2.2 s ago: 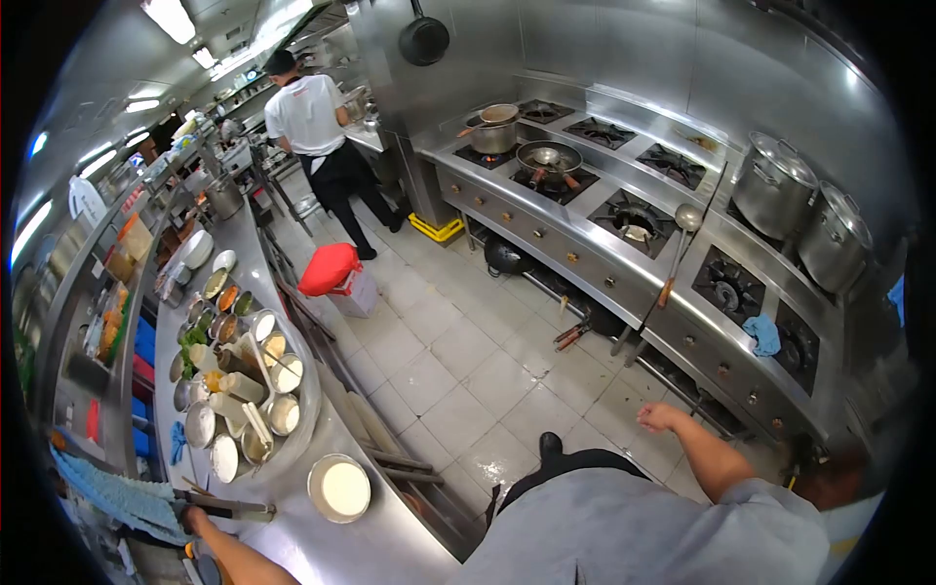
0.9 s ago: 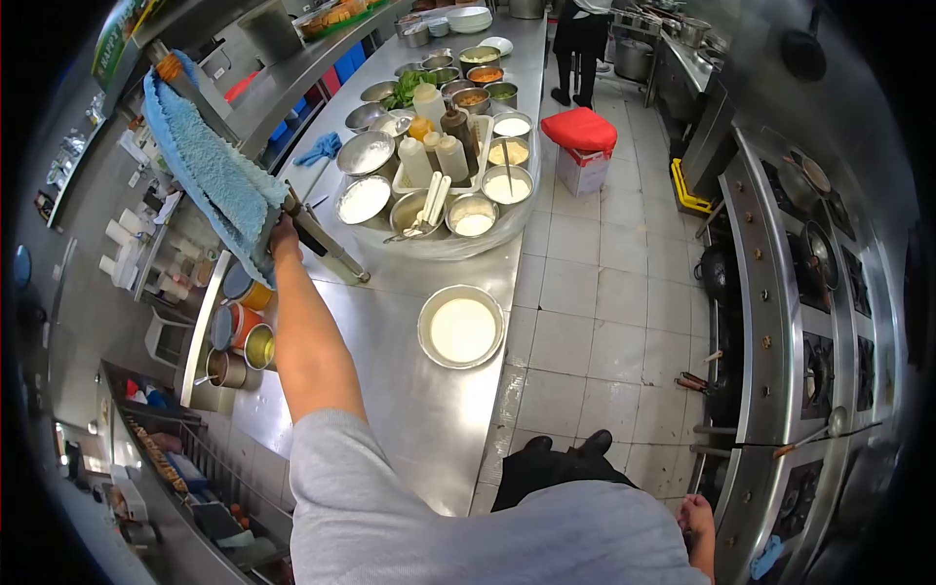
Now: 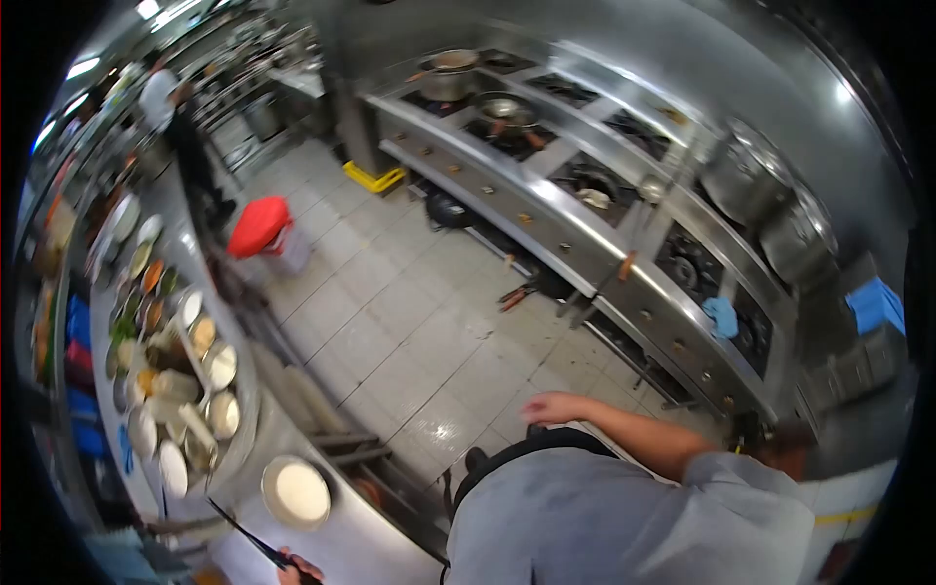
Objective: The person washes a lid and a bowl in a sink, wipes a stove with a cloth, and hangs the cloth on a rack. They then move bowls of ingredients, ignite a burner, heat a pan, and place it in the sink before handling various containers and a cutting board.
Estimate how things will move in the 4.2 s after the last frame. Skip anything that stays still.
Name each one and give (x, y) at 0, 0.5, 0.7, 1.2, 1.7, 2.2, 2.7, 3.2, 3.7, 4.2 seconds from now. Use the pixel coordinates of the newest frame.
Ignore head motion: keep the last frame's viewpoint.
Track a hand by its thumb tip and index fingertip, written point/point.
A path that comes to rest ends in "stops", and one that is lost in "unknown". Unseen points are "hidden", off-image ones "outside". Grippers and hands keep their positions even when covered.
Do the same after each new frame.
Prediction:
blue long-neck lighter: (271, 553) (585, 348) (681, 331) (722, 320) (706, 306) (699, 297) (700, 293) (703, 427) (608, 521) (569, 583)
left hand: (283, 568)/(285, 549) (565, 350)/(586, 379) (642, 339)/(643, 357) (639, 308)/(636, 316) (634, 308)/(641, 312) (591, 332)/(593, 353) (579, 327)/(577, 342) (649, 347)/(643, 349) (612, 354)/(606, 351) (632, 436)/(628, 434)
right hand: (527, 417)/(523, 411) (594, 348)/(574, 343) (682, 317)/(675, 323) (721, 319)/(716, 322) (707, 307)/(709, 314) (700, 294)/(704, 305) (698, 292)/(703, 303) (699, 429)/(701, 432) (608, 512)/(604, 519) (576, 576)/(567, 583)

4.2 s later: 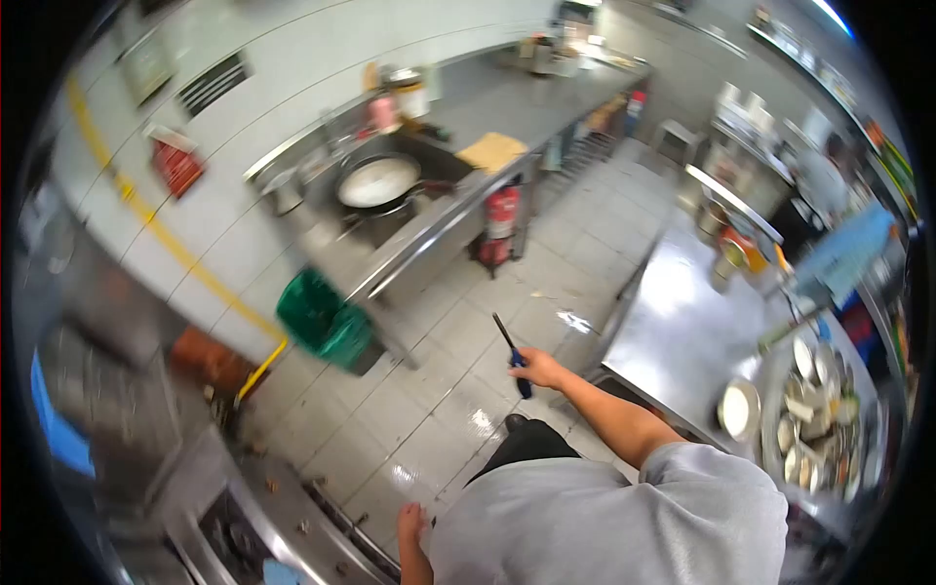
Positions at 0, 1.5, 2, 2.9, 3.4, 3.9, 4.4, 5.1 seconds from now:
frying pan with brown handle: (379, 181) (379, 181) (379, 181) (379, 181) (370, 174) (370, 166) (336, 166) (248, 416)
left hand: (418, 500)/(419, 501) (415, 396)/(409, 399) (424, 409)/(413, 401) (377, 441)/(380, 446) (452, 431)/(462, 433) (471, 390)/(474, 396) (512, 428)/(517, 432) (551, 486)/(552, 484)
right hand: (512, 369)/(516, 359) (805, 302)/(805, 307) (796, 307)/(799, 310) (424, 171)/(430, 162) (409, 190)/(415, 194) (410, 187)/(416, 182) (392, 183)/(394, 178) (327, 371)/(323, 367)

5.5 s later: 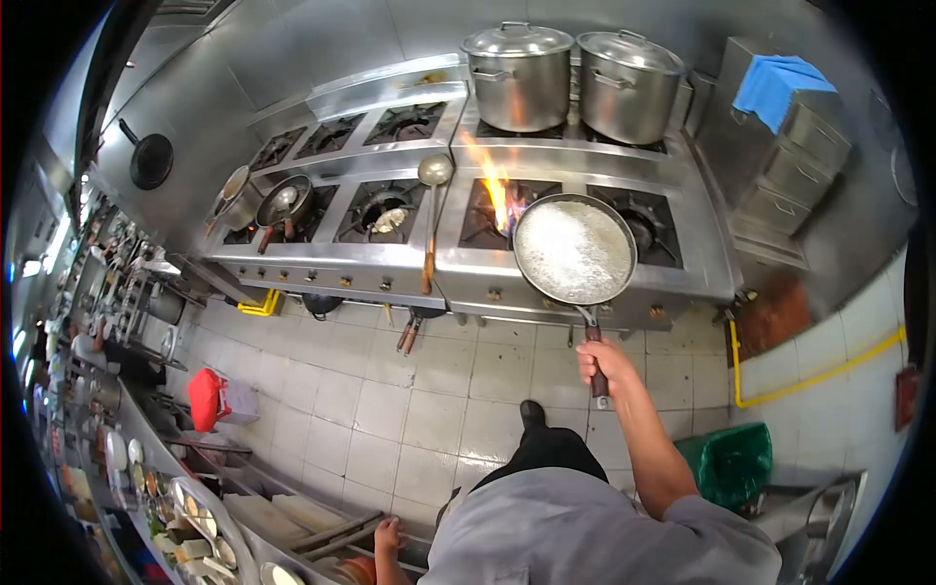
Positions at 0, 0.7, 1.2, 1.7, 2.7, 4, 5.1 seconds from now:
frying pan with brown handle: (575, 250) (514, 190) stops
crumpled blue cloth: (574, 242) (574, 242) (574, 242) (569, 239) (518, 190) stops
left hand: (398, 516)/(398, 517) (417, 511)/(421, 516) (408, 461)/(409, 465) (422, 479)/(426, 483) (426, 525)/(434, 526) (132, 504)/(134, 506) outside
right hand: (579, 345)/(589, 345) (520, 251)/(527, 253) (512, 238)/(516, 245) (574, 250)/(573, 232) (338, 300)/(335, 301) (207, 419)/(211, 420) (195, 348)/(196, 348)

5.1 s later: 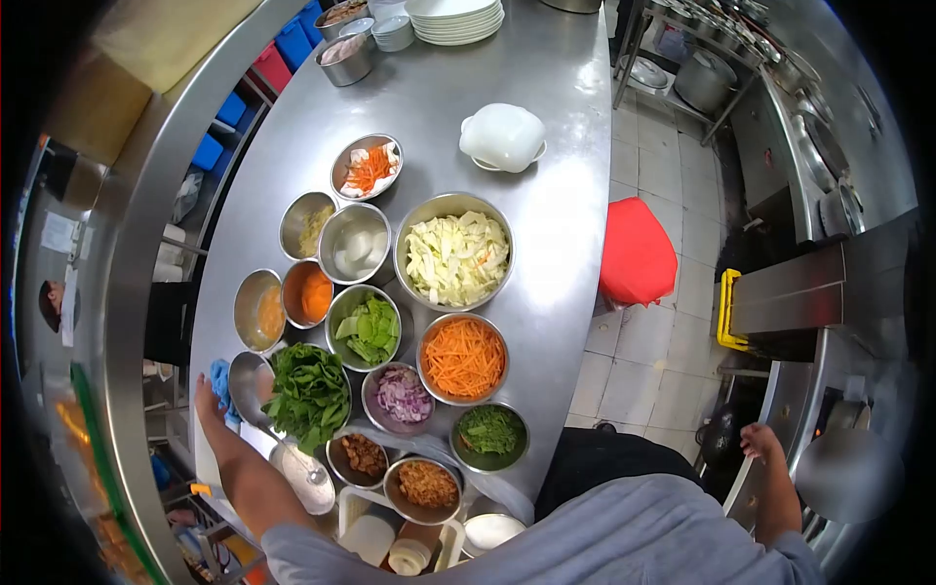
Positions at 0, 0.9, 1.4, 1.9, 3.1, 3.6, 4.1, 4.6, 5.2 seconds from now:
crumpled blue cloth: (221, 388) (193, 401) (791, 573) outside outside hidden hidden hidden hidden
left hand: (207, 377)/(201, 370) (176, 419)/(167, 404) (697, 482)/(719, 445) outside outside outside outside outside outside
right hand: (744, 432)/(743, 433) (714, 361)/(711, 360) (706, 446)/(701, 420) (651, 584)/outside outside outside outside outside outside

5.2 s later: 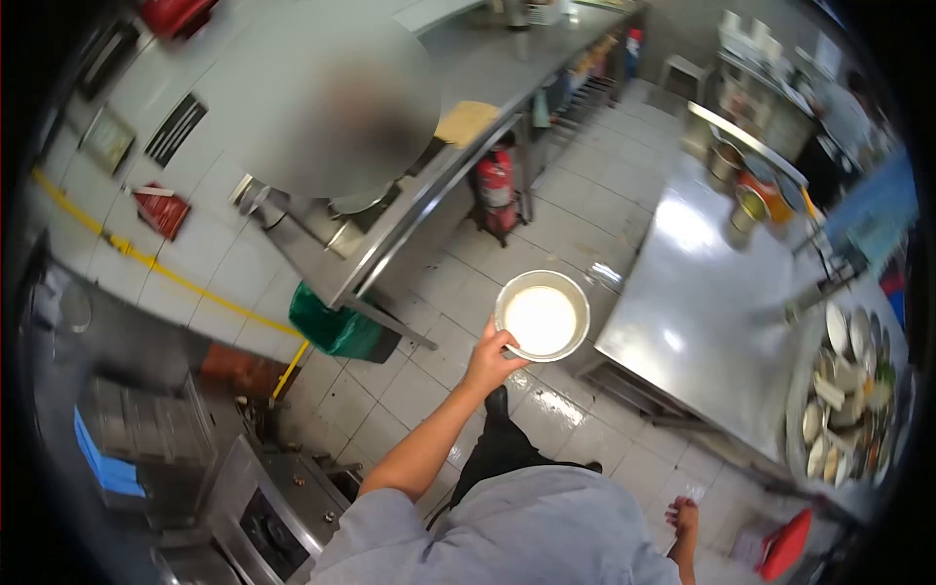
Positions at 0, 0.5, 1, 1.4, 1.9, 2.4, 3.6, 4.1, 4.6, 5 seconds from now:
steel bowl of white mixture: (541, 316) (339, 212) (403, 161) (636, 294) (699, 330) (716, 346) (749, 193) (756, 207) (823, 292) (842, 341)
left hand: (530, 355)/(517, 343) (329, 225)/(340, 224) (400, 188)/(397, 189) (612, 286)/(613, 269) (641, 223)/(654, 221) (576, 118)/(579, 122) (630, 85)/(626, 93) (732, 107)/(729, 110) (767, 135)/(764, 136) (803, 174)/(800, 174)
right hand: (681, 493)/(676, 497) (620, 448)/(618, 453) (608, 461)/(607, 462) (668, 328)/(675, 327) (723, 322)/(737, 334) (716, 289)/(714, 293) (761, 127)/(759, 130) (773, 145)/(772, 146) (843, 214)/(842, 218) (868, 262)/(866, 268)

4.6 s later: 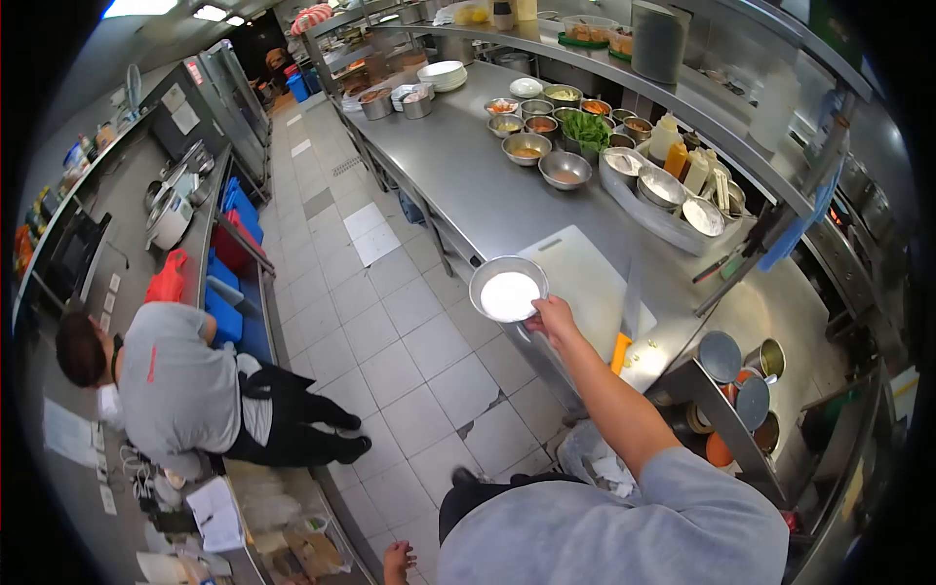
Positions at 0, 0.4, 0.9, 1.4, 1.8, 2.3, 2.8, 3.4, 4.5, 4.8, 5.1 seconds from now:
steel bowl of white mixture: (509, 290) (496, 232) (453, 185) (453, 185) (453, 185) (453, 185) (453, 185) (453, 185) (453, 185) hidden hidden
steel bowl of yellow egg mixture: (526, 148) (526, 148) (526, 148) (526, 148) (526, 148) (510, 157) (510, 158) (529, 156) (537, 207) (590, 307) (647, 448)
steel bowl of pinkish liquid: (565, 170) (565, 170) (565, 170) (565, 170) (565, 170) (531, 196) (501, 223) (491, 225) (452, 410) (456, 505) (468, 583)
small steel cup of orange pieces: (541, 126) (541, 126) (541, 126) (541, 126) (541, 126) (541, 126) (541, 126) (541, 127) (573, 176) (652, 281) (721, 441)
left hand: (406, 537)/(407, 539) (368, 441)/(369, 445) (393, 234)/(401, 238) (447, 173)/(451, 174) (506, 141)/(507, 144) (499, 152)/(507, 152) (512, 145)/(524, 134) (532, 140)/(538, 136) (551, 187)/(559, 186) (616, 287)/(626, 287) (683, 437)/(691, 439)
right hand: (533, 300)/(530, 300) (485, 223)/(486, 225) (504, 196)/(508, 202) (530, 157)/(530, 176) (565, 177)/(567, 192) (535, 210)/(537, 218) (502, 241)/(507, 248) (475, 242)/(484, 249) (420, 421)/(430, 422) (423, 508)/(432, 507) (435, 578)/(441, 574)

